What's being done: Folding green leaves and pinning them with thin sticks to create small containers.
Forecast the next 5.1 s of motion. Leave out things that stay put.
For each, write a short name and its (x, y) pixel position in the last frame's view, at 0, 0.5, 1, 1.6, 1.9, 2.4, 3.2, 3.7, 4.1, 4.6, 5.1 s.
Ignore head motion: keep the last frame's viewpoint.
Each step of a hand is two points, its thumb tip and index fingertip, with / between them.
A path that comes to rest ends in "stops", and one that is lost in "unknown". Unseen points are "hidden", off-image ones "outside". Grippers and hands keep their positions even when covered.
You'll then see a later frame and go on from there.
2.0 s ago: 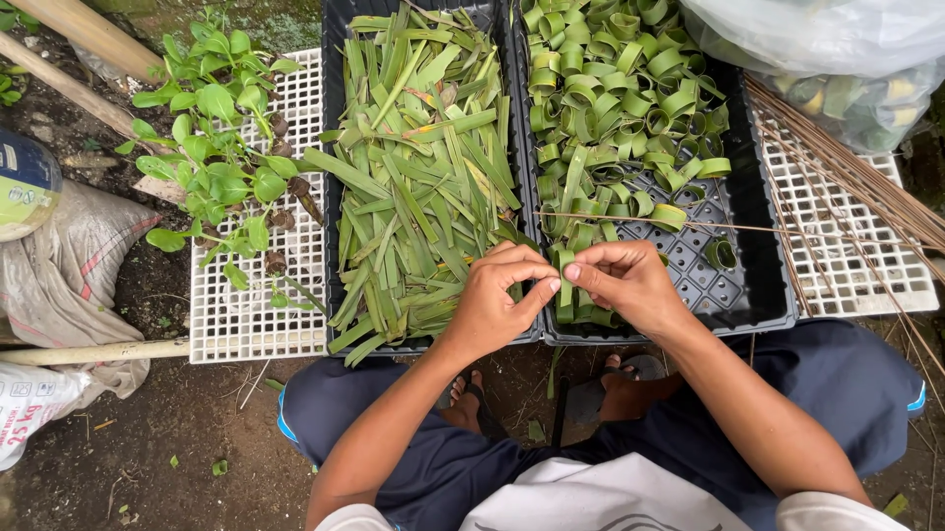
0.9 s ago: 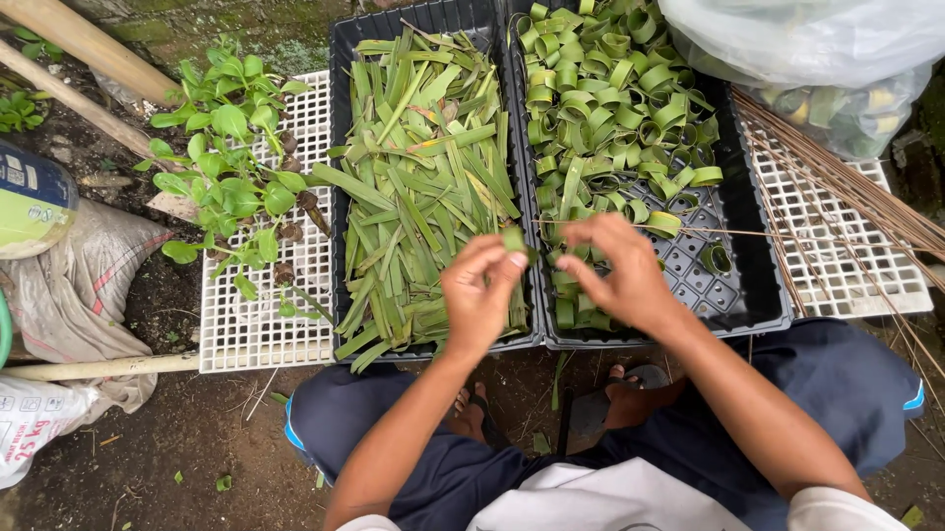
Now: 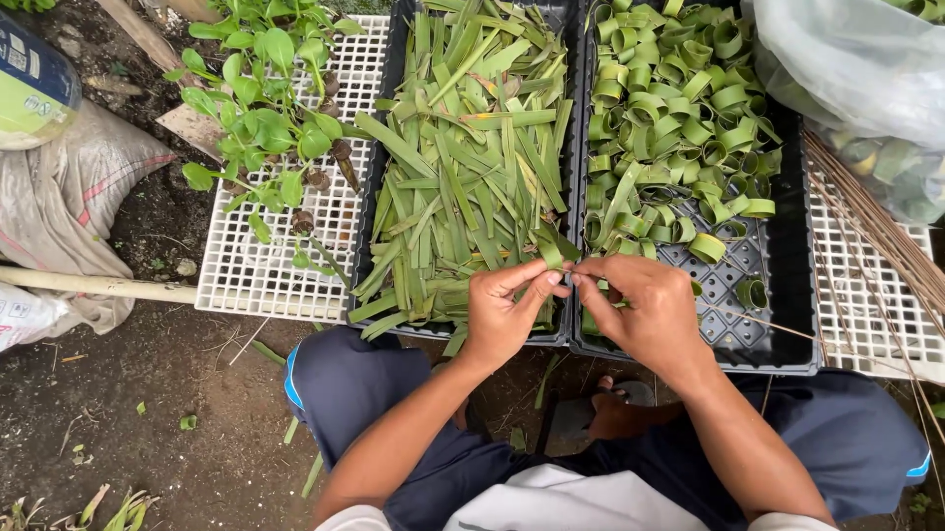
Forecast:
thin brown stick: (746, 317) (721, 342) (711, 348) (722, 344) (744, 336) (741, 331) (734, 326) (740, 318) (733, 326) (739, 364) (739, 354)
green leaf strip: (552, 257) (554, 264) (558, 272) (560, 269) (565, 276) (563, 276) (563, 301) (567, 291) (557, 286) (544, 271) (554, 311)
left hand: (556, 276)/(560, 253) (549, 277)/(562, 262) (551, 283)/(562, 281) (549, 288)/(558, 269) (559, 290)/(566, 272) (550, 295)/(565, 280) (556, 312)/(566, 304) (558, 311)/(566, 296) (555, 300)/(560, 291) (542, 282)/(546, 280) (544, 328)/(555, 317)
right hand: (579, 272)/(574, 272) (575, 287)/(572, 290) (572, 288)/(566, 291) (576, 287)/(568, 290) (582, 288)/(573, 282) (570, 290)/(564, 290) (572, 308)/(564, 311) (574, 297)/(573, 307) (580, 299)/(573, 299) (589, 301)/(576, 290) (596, 325)/(577, 322)

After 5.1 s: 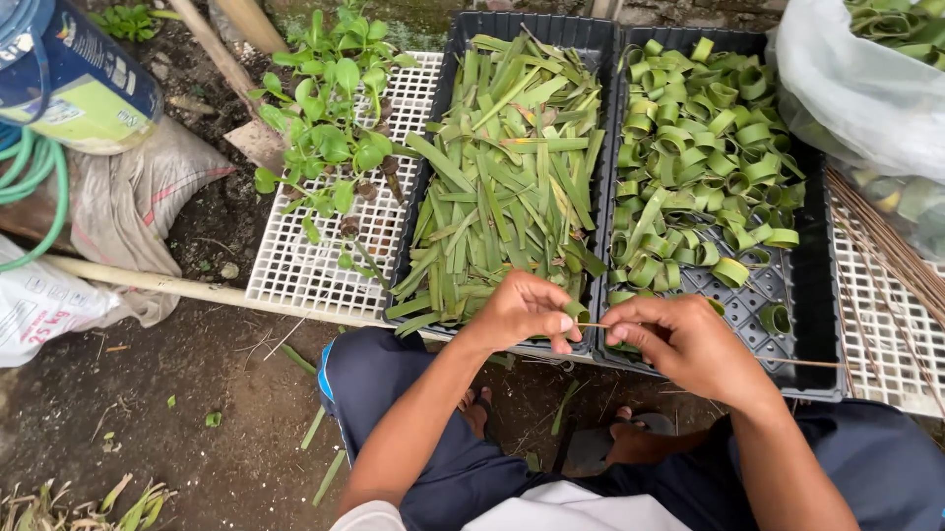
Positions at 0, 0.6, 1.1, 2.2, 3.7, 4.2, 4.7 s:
thin brown stick: (753, 357) (820, 456) outside (678, 246) (659, 259) stops
green leaf strip: (577, 314) (516, 249) hidden hidden hidden hidden hidden
narrow green leaf strip: hidden hidden hidden (546, 276) (569, 374) hidden hidden
left hand: (568, 329)/(578, 321) (516, 259)/(519, 254) (643, 401)/(651, 362) (524, 308)/(524, 308) (558, 370)/(556, 377) (493, 314)/(468, 261) (521, 362)/(522, 326)
right hand: (617, 326)/(599, 323) (662, 342)/(647, 338) (661, 429)/(650, 431) (746, 372)/(747, 338) (615, 360)/(610, 366) (594, 297)/(589, 269) (606, 273)/(618, 254)

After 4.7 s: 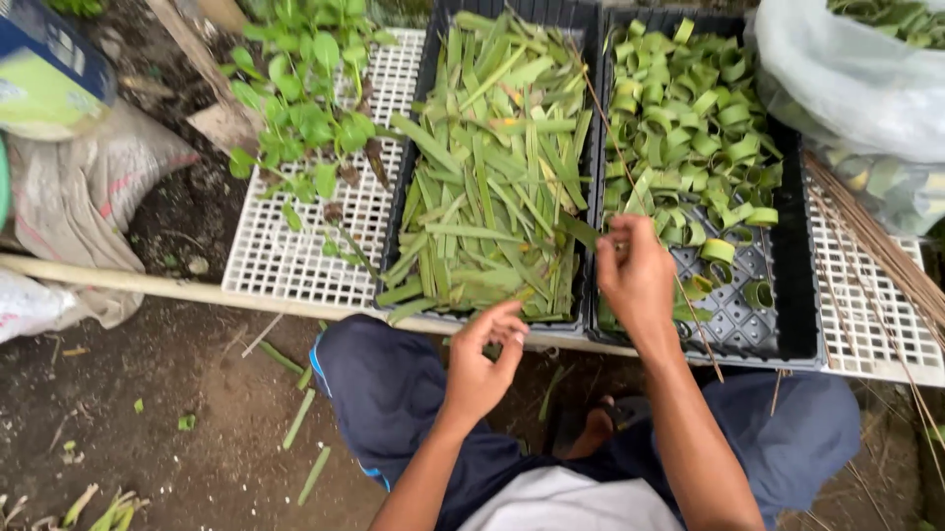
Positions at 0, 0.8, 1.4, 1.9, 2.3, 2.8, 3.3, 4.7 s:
thin brown stick: (650, 221) (650, 221) (650, 221) (650, 221) (650, 221) (650, 221) (650, 221) (635, 284)
dark green leaf strip: (580, 230) (560, 347) (583, 361) (589, 363) (601, 379) (595, 377) (588, 359) (482, 340)
left hand: (519, 337)/(520, 301) (553, 337)/(561, 335) (568, 342)/(575, 331) (579, 348)/(597, 333) (588, 364)/(613, 364) (587, 357)/(602, 365) (587, 373)/(585, 357) (481, 346)/(490, 344)
right hand: (601, 247)/(613, 228) (598, 388)/(611, 396) (599, 385)/(588, 386) (588, 372)/(590, 379) (586, 384)/(593, 388) (627, 371)/(593, 379) (597, 373)/(597, 373) (698, 307)/(700, 273)

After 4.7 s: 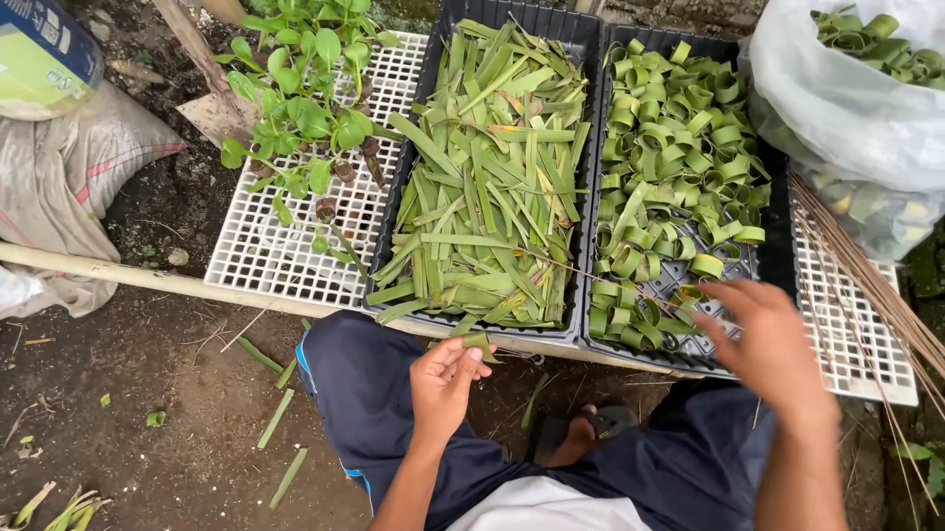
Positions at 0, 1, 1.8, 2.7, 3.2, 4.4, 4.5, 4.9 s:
thin brown stick: (635, 292) (719, 414) (724, 427) (741, 401) (732, 397) (733, 402) (732, 393) (738, 399)
dark green leaf strip: (477, 344) (541, 337) (558, 354) (566, 356) (573, 357) (576, 369) stops
left hand: (478, 350)/(486, 348) (544, 345)/(550, 332) (549, 360)/(558, 351) (550, 361)/(562, 346) (556, 359)/(562, 355) (562, 374)/(572, 366) (559, 376)/(573, 366) (573, 386)/(571, 369)
right hand: (695, 319)/(697, 285) (561, 352)/(556, 351) (574, 366)/(571, 373) (585, 367)/(575, 366) (589, 363)/(582, 366) (591, 374)/(589, 376) stops

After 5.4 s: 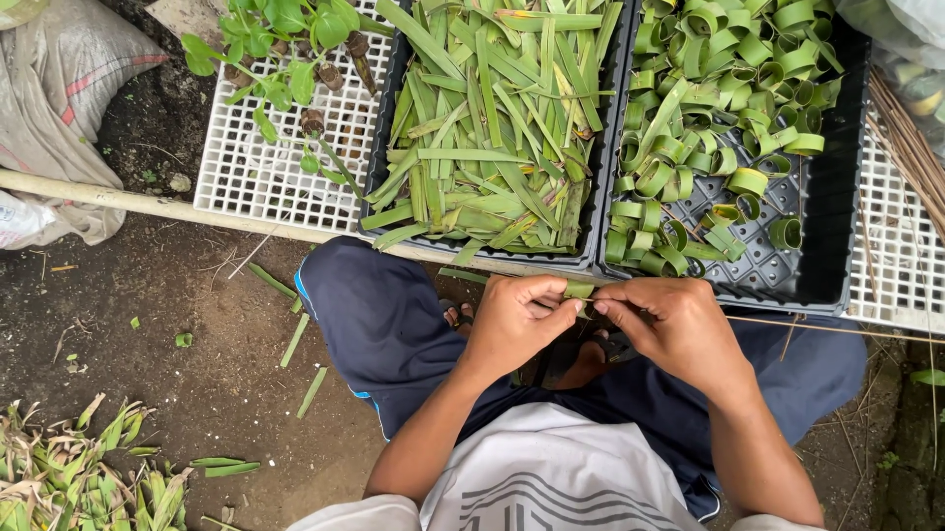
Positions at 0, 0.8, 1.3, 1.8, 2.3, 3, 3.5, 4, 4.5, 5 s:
thin brown stick: (768, 323) (782, 407) (762, 459) (623, 381) (747, 421) (681, 361) (560, 239) (556, 184) (644, 191) (884, 95)
dark green leaf strip: (579, 292) (543, 269) (571, 362) (554, 293) hidden hidden hidden hidden hidden hidden
left hand: (578, 308)/(574, 299) (547, 275)/(547, 270) (568, 380)/(573, 372) (559, 299)/(564, 297) (704, 206)/(709, 184) (541, 256)/(546, 234) (315, 157)/(302, 146) (341, 93)/(326, 80) (368, 141)/(353, 123) (551, 24)/(555, 4)
right hand: (598, 301)/(595, 305) (597, 310)/(587, 294) (609, 395)/(591, 394) (608, 407)/(599, 417) (627, 385)/(612, 393) (623, 391)/(609, 370) (645, 357)/(623, 343) (703, 352)/(674, 339) (799, 293)/(785, 303) (815, 267)/(817, 249)

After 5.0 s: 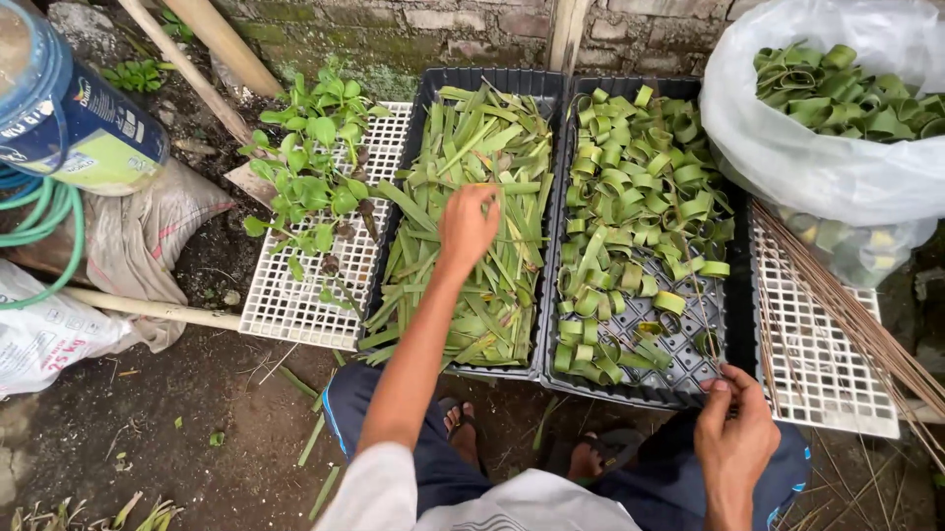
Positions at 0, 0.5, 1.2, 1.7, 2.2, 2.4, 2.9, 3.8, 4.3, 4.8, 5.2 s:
thin brown stick: (691, 273) (679, 261) (639, 281) stops
light green leaf strip: hidden (501, 174) (503, 261) (554, 366) (550, 375) (538, 385) (552, 385) (559, 402) (559, 419) (552, 409) (540, 388)
left hand: (495, 204)/(497, 190) (506, 177)/(510, 177) (489, 251)/(493, 246) (539, 324)/(548, 316) (546, 362)/(546, 346) (537, 361)/(536, 351) (542, 389)/(546, 371) (540, 394)/(553, 393) (537, 401)/(555, 407) (529, 398)/(535, 386) (536, 398)/(538, 400)
right hand: (721, 383)/(723, 366) (703, 386)/(704, 371) (668, 387)/(695, 366) (567, 382)/(560, 369) (554, 402)/(551, 392) (560, 423)/(551, 401) (559, 415)/(551, 422) (565, 413)/(564, 432) (572, 414)/(560, 426) (558, 418)/(554, 419) (543, 410)/(545, 416)

